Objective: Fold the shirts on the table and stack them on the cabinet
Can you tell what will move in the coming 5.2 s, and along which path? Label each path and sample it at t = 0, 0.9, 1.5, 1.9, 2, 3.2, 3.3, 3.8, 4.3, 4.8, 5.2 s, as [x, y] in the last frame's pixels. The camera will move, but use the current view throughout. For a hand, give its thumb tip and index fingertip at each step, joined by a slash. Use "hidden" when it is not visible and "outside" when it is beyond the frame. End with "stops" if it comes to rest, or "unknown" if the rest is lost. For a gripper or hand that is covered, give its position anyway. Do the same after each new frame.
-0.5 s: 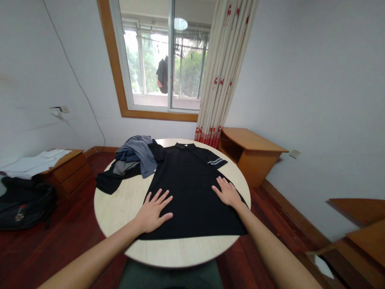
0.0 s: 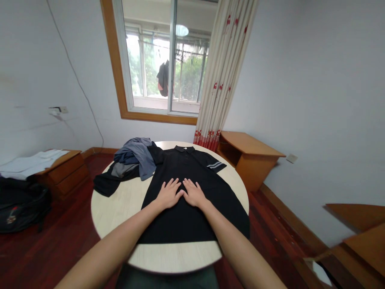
left hand: [183, 192]/[181, 184] [169, 190]/[165, 184] [177, 166]/[173, 166] [183, 161]/[179, 157] [183, 159]/[178, 155] [185, 158]/[181, 154] [183, 156]/[178, 152] [177, 152]/[172, 149] [181, 168]/[179, 163] [181, 175]/[176, 169] [182, 172]/[180, 167]
right hand: [181, 191]/[183, 181] [208, 175]/[212, 172] [211, 162]/[215, 162] [191, 161]/[195, 158] [193, 159]/[198, 156] [190, 157]/[194, 155] [193, 156]/[197, 154] [197, 153]/[202, 151] [189, 163]/[193, 160] [199, 171]/[203, 167] [194, 171]/[196, 166]

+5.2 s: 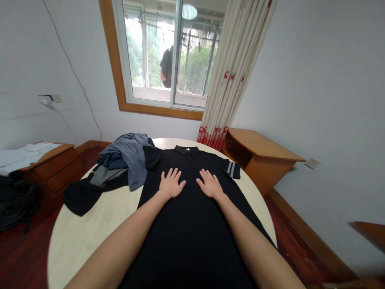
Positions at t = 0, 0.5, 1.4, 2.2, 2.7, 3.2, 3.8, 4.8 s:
black polo shirt with striped sleeve: [190, 209] [190, 209] hidden [188, 201] [189, 200] stops
left hand: [184, 180]/[181, 171] [177, 177]/[174, 169] unknown

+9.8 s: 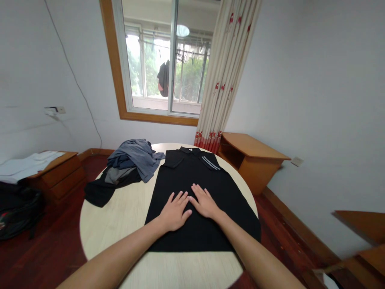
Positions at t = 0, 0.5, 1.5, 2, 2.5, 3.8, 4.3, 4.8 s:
black polo shirt with striped sleeve: [196, 197] [196, 197] [201, 200] [204, 203] [203, 202] [206, 195] [201, 194] [197, 190]
left hand: [189, 209]/[188, 196] [167, 211]/[165, 198] [176, 209]/[174, 196] [196, 223]/[197, 210] [175, 158]/[169, 162] [187, 162]/[184, 156] [182, 160]/[179, 154] [177, 157]/[176, 152]
right hand: [192, 195]/[194, 185] [235, 202]/[238, 194] [190, 178]/[188, 176] [184, 190]/[180, 186] [181, 194]/[177, 189] [190, 190]/[188, 187] [183, 187]/[184, 183] [176, 201]/[173, 199]

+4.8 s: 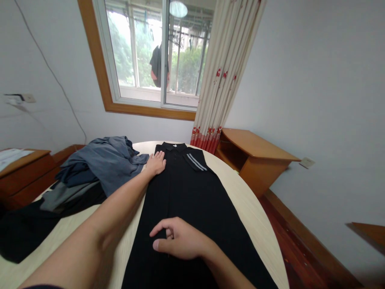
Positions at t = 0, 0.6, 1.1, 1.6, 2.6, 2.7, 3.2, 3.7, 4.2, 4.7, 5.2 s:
black polo shirt with striped sleeve: [189, 210] [189, 210] [189, 210] [189, 210] [196, 201] [197, 201] [194, 200] [185, 198] [182, 194] [179, 198] [179, 214]
left hand: [166, 161]/[165, 153] [160, 232]/[164, 208] [162, 255]/[173, 233] [164, 253]/[173, 218] [163, 251]/[173, 217] [164, 252]/[173, 217] [164, 252]/[173, 217] [164, 251]/[173, 217] [160, 239]/[172, 215] [158, 244]/[169, 212] [158, 251]/[168, 217]
right hand: [152, 249]/[149, 239] outside [164, 202]/[162, 197] [150, 167]/[155, 160] [197, 159]/[202, 158] [201, 164]/[206, 163] [197, 160]/[197, 160] [177, 158]/[182, 150] [178, 153]/[182, 149] [188, 156]/[187, 154] [207, 218]/[202, 198]

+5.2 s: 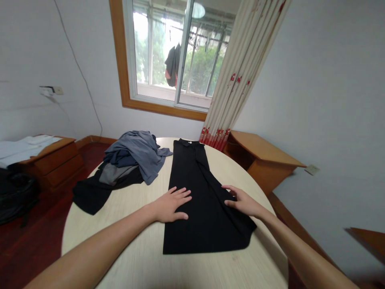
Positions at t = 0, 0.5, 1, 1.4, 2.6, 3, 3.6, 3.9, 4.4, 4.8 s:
black polo shirt with striped sleeve: [197, 199] [195, 195] [193, 194] [195, 196] [192, 188] [193, 188] [195, 196] [195, 196] [196, 200] [196, 211]
left hand: [189, 219]/[193, 198] [201, 228]/[206, 215] [215, 253]/[214, 246] [215, 258]/[213, 253] unknown
right hand: [224, 201]/[219, 187] [213, 202]/[210, 198] [207, 171]/[210, 174] [208, 168]/[210, 165] [200, 147]/[202, 145] [200, 149]/[201, 147] [203, 155]/[204, 151] [209, 174]/[206, 167] [220, 205]/[214, 198] [233, 237]/[233, 244]

